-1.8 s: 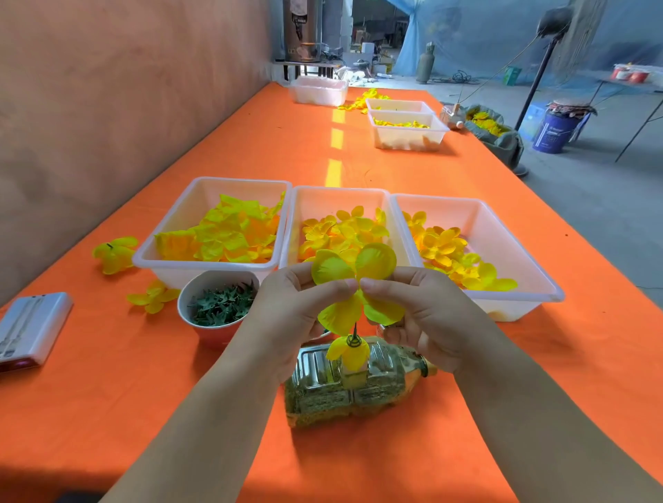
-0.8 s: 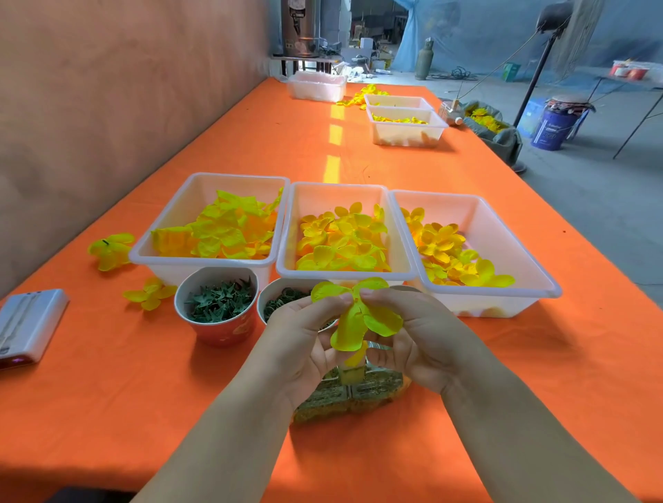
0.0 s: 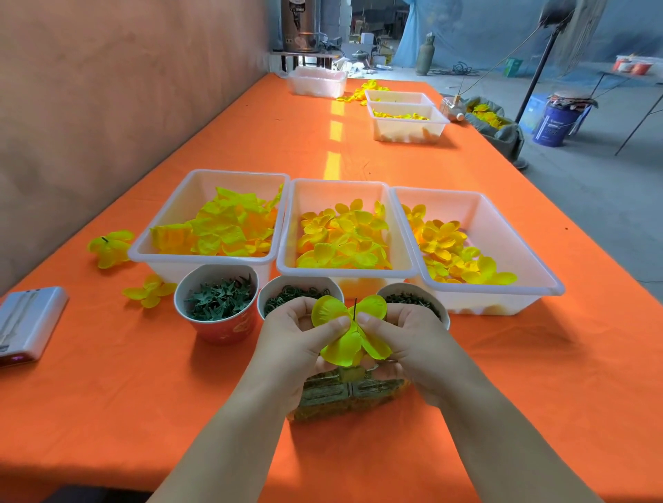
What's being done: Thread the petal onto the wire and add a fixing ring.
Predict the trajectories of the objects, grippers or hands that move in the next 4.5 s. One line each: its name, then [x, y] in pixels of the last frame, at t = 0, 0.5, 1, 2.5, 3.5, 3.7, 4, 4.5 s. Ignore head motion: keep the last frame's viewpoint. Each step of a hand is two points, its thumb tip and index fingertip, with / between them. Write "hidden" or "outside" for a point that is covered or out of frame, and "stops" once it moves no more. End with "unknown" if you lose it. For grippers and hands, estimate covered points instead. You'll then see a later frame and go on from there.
yellow rounded four-lobed petal: hidden hidden hidden hidden [368, 230] [370, 217] [343, 208] [364, 285]
left hand: [348, 319]/[339, 313] [344, 329]/[335, 323] [350, 333]/[339, 319] [363, 332]/[358, 330] [358, 322]/[353, 315] [316, 250]/[313, 255] [333, 216]/[324, 196] [345, 293]/[345, 281]
right hand: [354, 313]/[346, 327] [355, 317]/[361, 333] [354, 322]/[363, 343] [358, 322]/[368, 328] [388, 230]/[379, 218] [390, 213]/[385, 190] [363, 217]/[364, 162] [411, 255]/[385, 273]

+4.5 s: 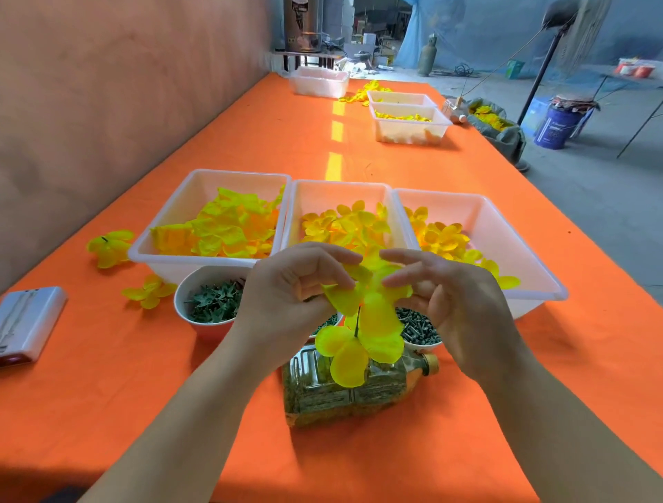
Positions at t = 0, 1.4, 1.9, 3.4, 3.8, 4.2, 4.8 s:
yellow rounded four-lobed petal: [368, 290] [361, 315] [363, 313] [357, 310] [361, 323] stops
left hand: [348, 298]/[348, 286] [351, 310]/[349, 283] [356, 311]/[351, 282] [380, 316]/[348, 272] [366, 313]/[358, 283] [362, 310]/[355, 281] [359, 312]/[357, 285]
right hand: [415, 260]/[389, 279] [352, 301]/[350, 301] [357, 309]/[355, 307] [358, 301]/[358, 300] [358, 304]/[350, 302] [355, 303]/[349, 305] [359, 308]/[351, 306]

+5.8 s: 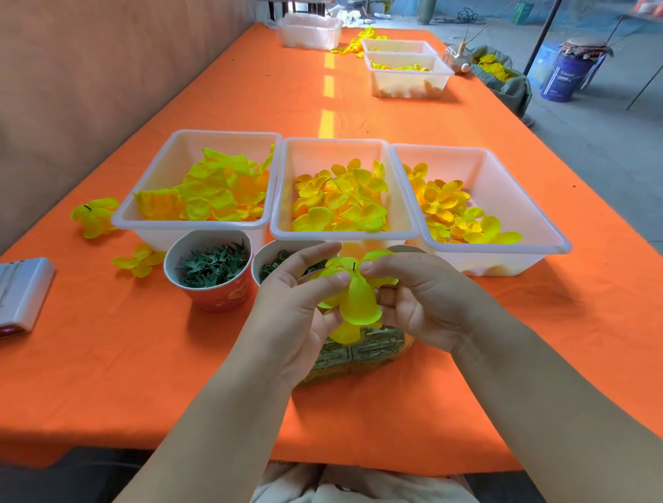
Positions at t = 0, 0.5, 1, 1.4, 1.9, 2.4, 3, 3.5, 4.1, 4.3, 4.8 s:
yellow rounded four-lobed petal: [356, 284] [353, 293] [352, 301] [350, 303] [353, 301] [351, 305] [352, 303] [351, 308] [355, 305] [356, 306] [350, 311]
left hand: [353, 282]/[346, 249] [332, 273]/[315, 248] [340, 260]/[337, 246] [347, 256]/[337, 239] [345, 257]/[338, 237] [348, 267]/[340, 247] [338, 255]/[332, 247] [357, 292]/[350, 286] [354, 291]/[351, 290] [354, 293]/[355, 292] [339, 282]/[342, 256]
right hand: [355, 271]/[353, 268] [360, 285]/[366, 296] [372, 303]/[378, 329] [365, 318]/[353, 334] [376, 301]/[376, 318] [367, 323]/[372, 351] [381, 309]/[394, 347] [357, 294]/[354, 288] [402, 299]/[396, 323] [392, 314]/[381, 326] [405, 287]/[403, 302]

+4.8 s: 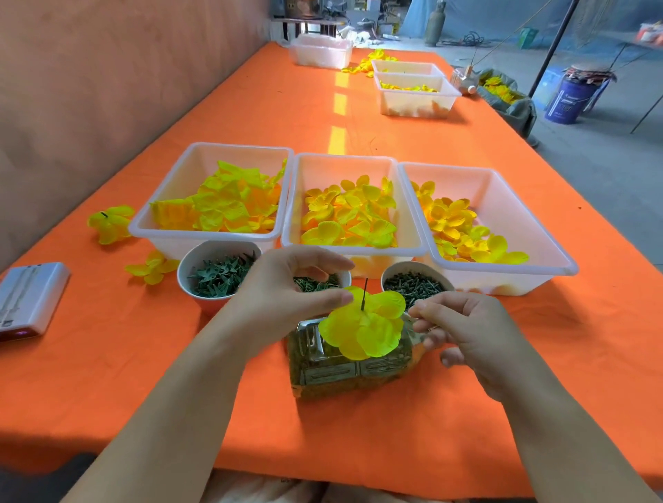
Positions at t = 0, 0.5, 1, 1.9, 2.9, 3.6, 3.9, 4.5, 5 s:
yellow square-lobed petal: hidden hidden [234, 212] [377, 244] [362, 268] [365, 283] [364, 284] [363, 298] [362, 306]
left hand: [351, 297]/[354, 271] [245, 230]/[237, 214] [245, 206]/[233, 204] [364, 209]/[379, 222] [369, 273]/[365, 255] [362, 277]/[366, 266] [361, 277]/[364, 264] [349, 280]/[341, 257] [347, 297]/[341, 267]
right hand: [414, 303]/[411, 319] [400, 258]/[397, 266] [395, 250]/[391, 258] [388, 242]/[402, 253] [366, 265]/[360, 266] [367, 270]/[358, 276] [366, 268]/[356, 274] [368, 285]/[385, 309] [368, 288]/[391, 307]

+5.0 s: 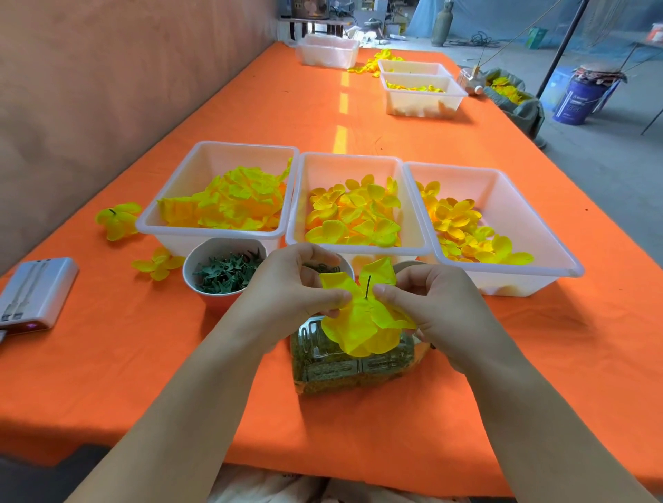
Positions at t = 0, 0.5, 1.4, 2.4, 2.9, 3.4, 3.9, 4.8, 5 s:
yellow square-lobed petal: [365, 304] [364, 310] [361, 314] [362, 317] [362, 319] [358, 317] stops
left hand: [350, 295]/[344, 265] [349, 303]/[340, 268] [313, 258]/[307, 255] [340, 296]/[331, 269] [341, 309]/[342, 282] [310, 284]/[316, 281] [354, 315]/[333, 294] [217, 185]/[220, 178] [260, 203]/[261, 171]
right hand: [371, 287]/[393, 306] [370, 299]/[390, 315] [351, 304]/[362, 304] [362, 299]/[362, 301] [357, 306]/[365, 308] [358, 309]/[364, 309] [356, 306]/[361, 307] [358, 314]/[367, 310] [358, 312]/[369, 308]

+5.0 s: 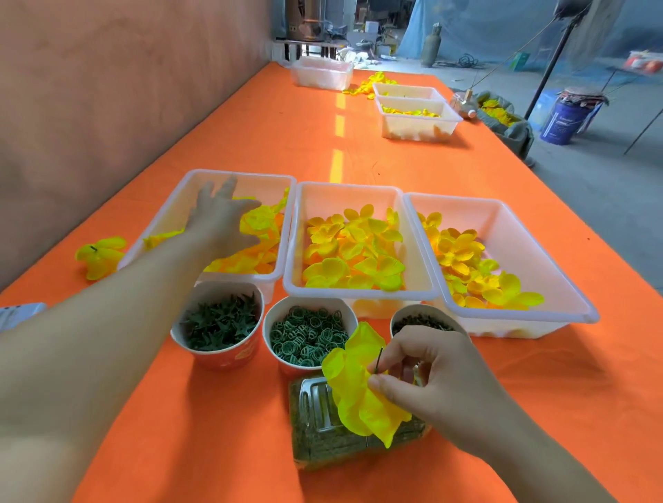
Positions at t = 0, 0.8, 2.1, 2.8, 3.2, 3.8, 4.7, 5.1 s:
yellow square-lobed petal: [370, 384] [372, 386] [369, 402] [375, 418] [374, 417] [372, 412] [370, 421] [367, 419]
yellow square-lobed petal: hidden hidden [387, 323] [393, 352] [395, 359] [389, 369] [386, 375] [388, 378]
left hand: [256, 239]/[257, 205] [264, 236]/[246, 251] [362, 322]/[383, 308] [393, 355]/[386, 347] [397, 355]/[391, 351] [387, 371]/[378, 376] [389, 379]/[385, 372] [386, 384]/[381, 374]
right hand: [368, 381]/[382, 381] [370, 382]/[379, 383] [369, 379]/[376, 377] [375, 377]/[381, 374] [375, 377]/[380, 376] [378, 383]/[393, 387] [370, 390]/[377, 377] [389, 372]/[382, 354]

